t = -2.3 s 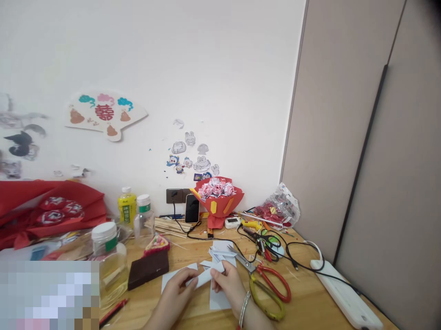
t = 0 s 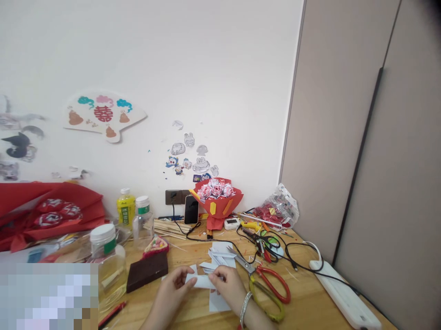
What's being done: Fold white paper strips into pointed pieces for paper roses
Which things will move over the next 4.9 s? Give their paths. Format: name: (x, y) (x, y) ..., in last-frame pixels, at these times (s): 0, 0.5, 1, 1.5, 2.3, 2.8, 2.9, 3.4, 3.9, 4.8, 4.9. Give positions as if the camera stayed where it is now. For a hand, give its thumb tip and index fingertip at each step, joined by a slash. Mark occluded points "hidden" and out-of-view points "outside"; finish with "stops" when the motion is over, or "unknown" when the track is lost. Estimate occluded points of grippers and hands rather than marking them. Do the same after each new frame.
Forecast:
folded white paper strip: (201, 281) (202, 287) (203, 282) (200, 287) (211, 307) (207, 297) (208, 296) (206, 287) (204, 283) (200, 279) (200, 279)
left hand: (197, 277)/(194, 274) (198, 282)/(198, 279) (197, 274)/(198, 276) (197, 279)/(194, 285) (203, 288)/(201, 295) (202, 282)/(198, 289) (201, 281)/(198, 288) (196, 273)/(192, 279) (194, 271)/(190, 275) (191, 266)/(192, 279) (190, 266)/(190, 279)
right hand: (208, 275)/(210, 284) (207, 284)/(207, 290) (210, 280)/(210, 286) (205, 290)/(205, 288) (203, 305)/(202, 309) (202, 309)/(204, 306) (202, 308)/(206, 307) (207, 296)/(209, 302) (209, 296)/(209, 298) (205, 290)/(206, 296) (204, 287)/(206, 296)

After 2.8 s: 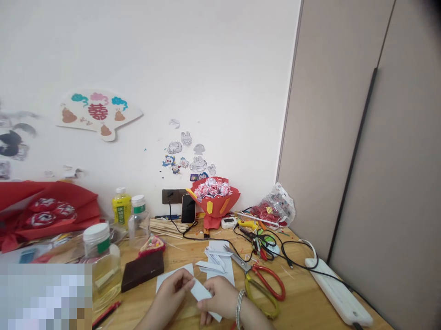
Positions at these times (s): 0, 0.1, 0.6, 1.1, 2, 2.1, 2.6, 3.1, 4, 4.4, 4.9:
folded white paper strip: (203, 295) (203, 295) (201, 285) (200, 282) (196, 278) (195, 277) (194, 281) (196, 289) (196, 294) stops
left hand: (197, 280)/(194, 288) (197, 279)/(193, 287) (192, 272)/(187, 278) (189, 270)/(185, 274) (186, 265)/(187, 278) (185, 265)/(186, 277) (188, 270)/(187, 266) (195, 281)/(194, 285) (194, 285)/(193, 292) (195, 288)/(195, 293) (195, 291)/(196, 294)
right hand: (197, 307)/(199, 305) (197, 307)/(201, 305) (202, 294)/(204, 300) (205, 295)/(205, 297) (200, 288)/(202, 294) (200, 286)/(202, 294) (198, 285)/(197, 285) (198, 285)/(198, 291) (200, 289)/(197, 299) (199, 297)/(198, 301) (200, 297)/(199, 298)

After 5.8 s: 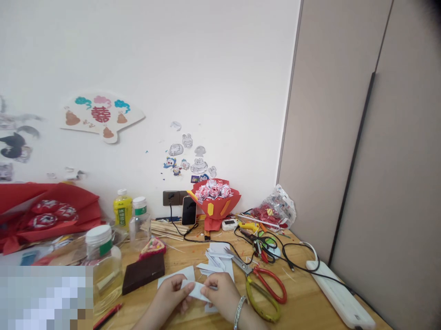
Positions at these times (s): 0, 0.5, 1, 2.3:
left hand: (197, 282)/(189, 293) (202, 282)/(197, 314) (201, 284)/(200, 309) (197, 277)/(195, 299)

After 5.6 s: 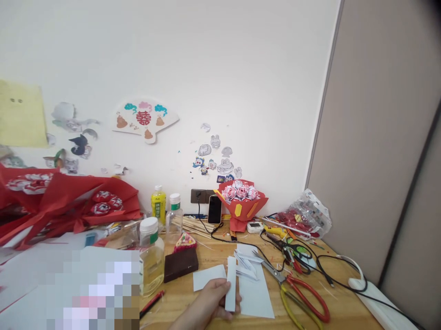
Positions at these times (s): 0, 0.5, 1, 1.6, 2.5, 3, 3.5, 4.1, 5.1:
folded white paper strip: (231, 284) (231, 283) (230, 280) (238, 281) (234, 281) (231, 283) (233, 281) (242, 303) (243, 297)
left hand: (232, 279)/(236, 291) (232, 276)/(237, 291) (229, 274)/(237, 283) (239, 287)/(239, 297) (230, 270)/(225, 282) (226, 269)/(224, 281) (228, 269)/(226, 281) (236, 282)/(233, 291) (235, 278)/(231, 287)

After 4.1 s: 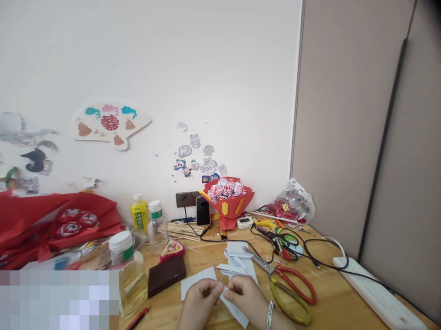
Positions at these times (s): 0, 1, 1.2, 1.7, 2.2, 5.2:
folded white paper strip: (231, 306) (232, 300) (231, 299) (233, 301) (235, 304) (236, 273)
left hand: (223, 285)/(222, 295) (222, 281)/(220, 291) (223, 282)/(220, 290) (227, 284)/(223, 295) (231, 287)/(224, 305) unknown
right hand: (224, 294)/(228, 300) (226, 290)/(231, 295) (226, 289)/(231, 295) (226, 283)/(232, 293) (229, 284)/(235, 295) (234, 279)/(239, 292)

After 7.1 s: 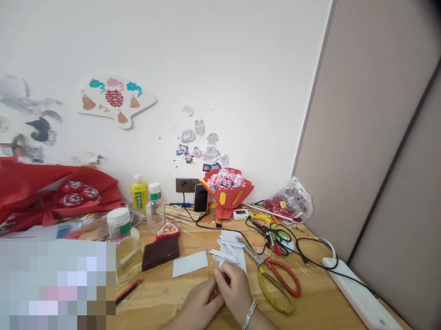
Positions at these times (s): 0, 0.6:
folded white paper strip: (216, 267) (207, 267)
left hand: (225, 292)/(230, 284) (213, 264)/(212, 276)

